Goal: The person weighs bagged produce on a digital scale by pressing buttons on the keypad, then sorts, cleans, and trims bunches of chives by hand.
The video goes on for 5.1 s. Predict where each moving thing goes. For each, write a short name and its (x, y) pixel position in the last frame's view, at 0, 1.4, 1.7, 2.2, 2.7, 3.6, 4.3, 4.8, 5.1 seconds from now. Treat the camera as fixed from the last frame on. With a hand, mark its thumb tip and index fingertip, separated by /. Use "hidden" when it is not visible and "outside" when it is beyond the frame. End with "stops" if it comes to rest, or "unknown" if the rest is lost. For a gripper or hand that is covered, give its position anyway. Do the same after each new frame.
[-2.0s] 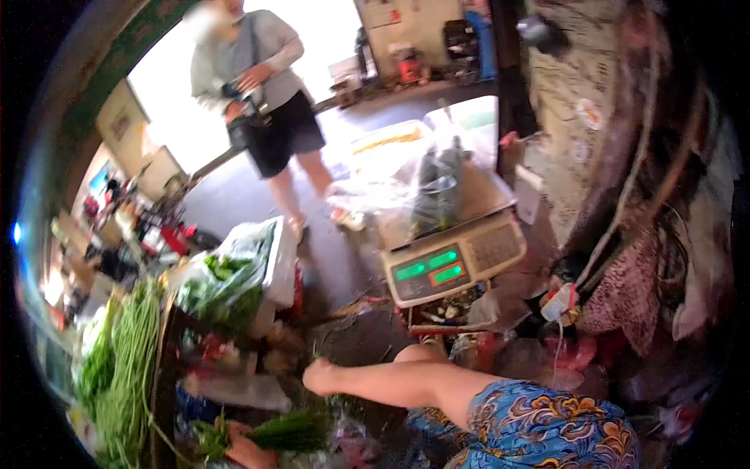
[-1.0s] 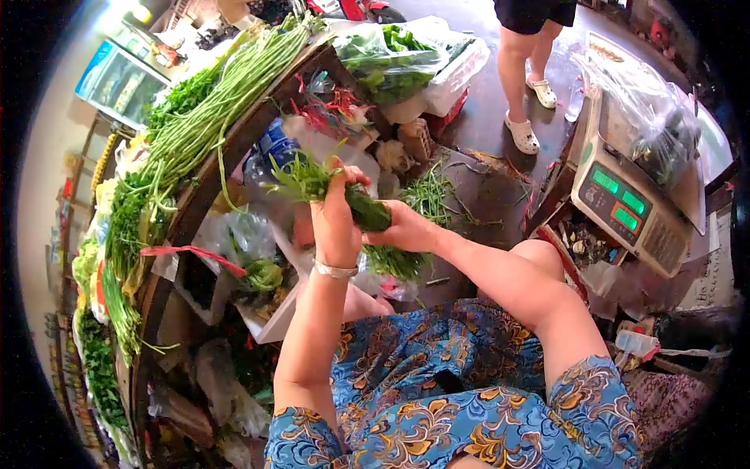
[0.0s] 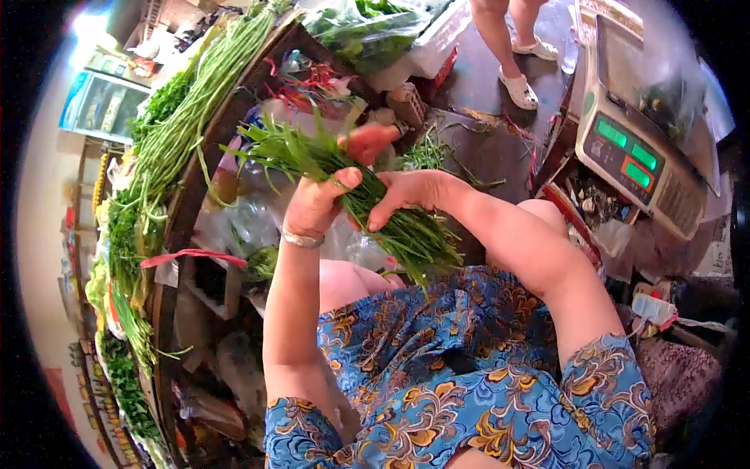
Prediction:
bunch of green chives: (357, 197) (327, 181) (329, 177) (327, 171) (303, 167) (315, 174) (263, 162) (305, 164) (269, 165)
left hand: (353, 171)/(374, 134) (269, 144)/(284, 151) (250, 150)/(274, 153) (271, 143)/(294, 146) (219, 149)/(245, 145) (258, 136)/(274, 150) (176, 153)/(203, 149) (224, 143)/(244, 146) (167, 160)/(195, 153)
right hand: (372, 225)/(358, 219) (383, 123)/(380, 125) (387, 119)/(397, 110) (354, 166)/(344, 150) (386, 159)/(377, 154) (368, 143)/(367, 134) (380, 145)/(375, 140) (388, 155)/(391, 148) (402, 128)/(404, 138)

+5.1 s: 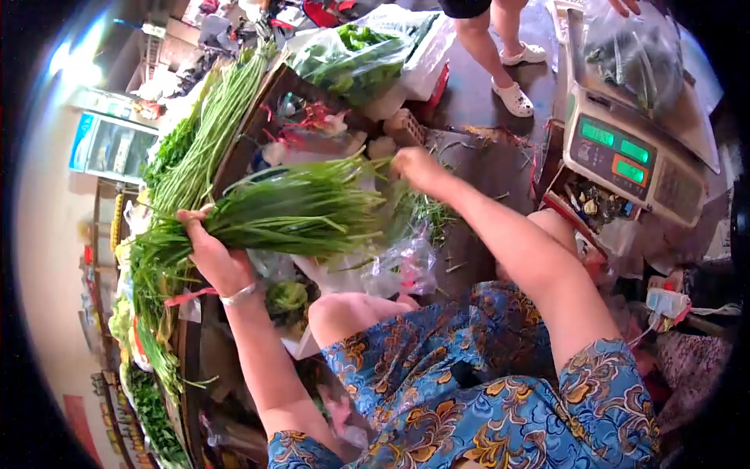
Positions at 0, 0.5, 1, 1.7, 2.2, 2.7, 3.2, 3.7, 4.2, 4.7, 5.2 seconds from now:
bunch of green chives: (272, 213) (286, 214) (253, 218) (268, 212) (256, 218) (276, 194) (260, 215) (294, 212) (277, 222) (307, 211) (302, 208)
handful of wilted chive strands: hidden hidden (409, 155) (389, 190) (417, 141) (408, 145) (397, 149) (384, 176) (396, 150) (401, 154) (406, 158)
left hand: (181, 216)/(205, 208) (195, 203)/(210, 194) (171, 219)/(192, 216) (185, 214)/(202, 204) (173, 227)/(194, 211) (181, 205)/(200, 192) (194, 215)/(201, 206) (204, 208)/(225, 198) (196, 222)/(214, 218) (218, 213)/(239, 206) (211, 218)/(234, 205)
right hand: (394, 161)/(397, 170) (362, 193)/(350, 186) (401, 137)/(402, 148) (377, 187)/(384, 198) (419, 119)/(418, 125) (363, 233)/(351, 209) (399, 143)/(398, 153) (367, 180)/(361, 171) (387, 161)/(384, 162) (370, 190)/(364, 193) (391, 174)/(395, 173)

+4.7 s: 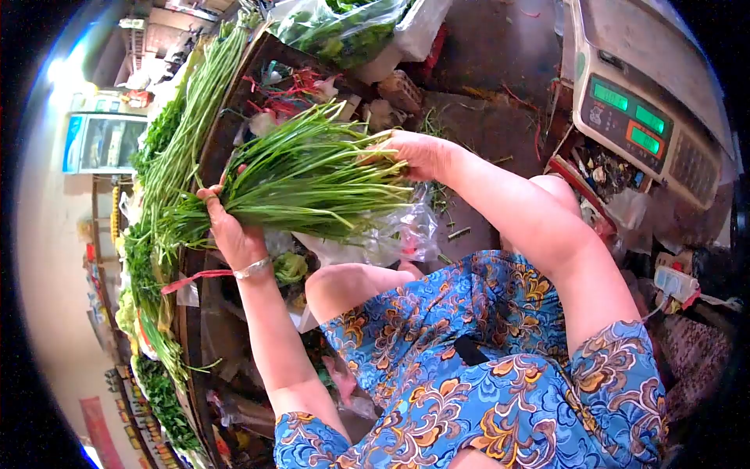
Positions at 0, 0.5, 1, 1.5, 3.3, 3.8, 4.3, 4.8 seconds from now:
bunch of green chives: (293, 182) (288, 179) (280, 189) (296, 183) (297, 196) (245, 205) (280, 182) (272, 182)
handful of wilted chive strands: (393, 114) (399, 118) (383, 121) (383, 117) (386, 133) (395, 116) (376, 143) (400, 113)
left hand: (200, 194)/(221, 185) (193, 201)/(216, 183) (191, 203)/(209, 193) (210, 192)/(233, 182) (197, 209)/(217, 201) (158, 229)/(175, 218) (198, 171)/(217, 161) (190, 177)/(209, 173)
right hand: (360, 155)/(354, 158) (382, 137)/(387, 135) (377, 136)/(369, 128) (364, 131)/(352, 124) (375, 135)/(369, 145) (389, 121)/(388, 131) (353, 161)/(356, 168) (392, 122)/(396, 128)

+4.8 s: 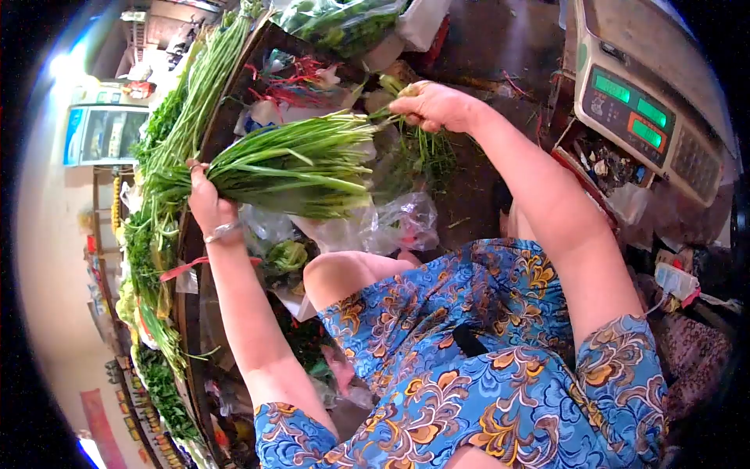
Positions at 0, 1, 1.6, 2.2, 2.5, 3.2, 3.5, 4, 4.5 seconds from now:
bunch of green chives: (272, 168) (297, 169) (311, 182) (307, 182) (312, 191) (331, 199) (335, 198) (338, 201) (340, 207)
pile of chive trimmings: (429, 152) (429, 152) (429, 152) (429, 152) (429, 152) (429, 152) (429, 152) (418, 103) (431, 135)
handful of wilted chive strands: (401, 100) (376, 138) (429, 96) (330, 55) hidden hidden hidden hidden hidden
left hand: (190, 163)/(209, 158) (223, 151)/(245, 153) (245, 193)/(262, 188) (256, 182)/(270, 178) (261, 193)/(274, 188) (269, 200)/(280, 203) (271, 202)/(279, 200) (272, 203)/(279, 200) (272, 206)/(284, 203)
right hand: (392, 108)/(396, 115) (352, 159)/(346, 149) (419, 104)/(426, 106) (358, 25)/(328, 33) (440, 132)/(437, 125) (460, 213)/(464, 216) (450, 164)/(448, 152) (420, 128)/(435, 118) (494, 106)/(517, 101)

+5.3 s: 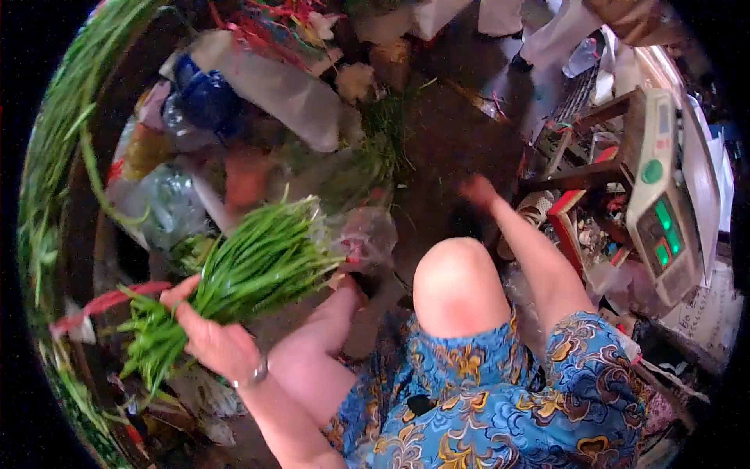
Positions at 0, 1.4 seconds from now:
bunch of green chives: (244, 272) (231, 452)
left hand: (174, 298)/(186, 282) (188, 468)/(198, 458)
right hand: (464, 174)/(458, 166) (525, 306)/(520, 297)

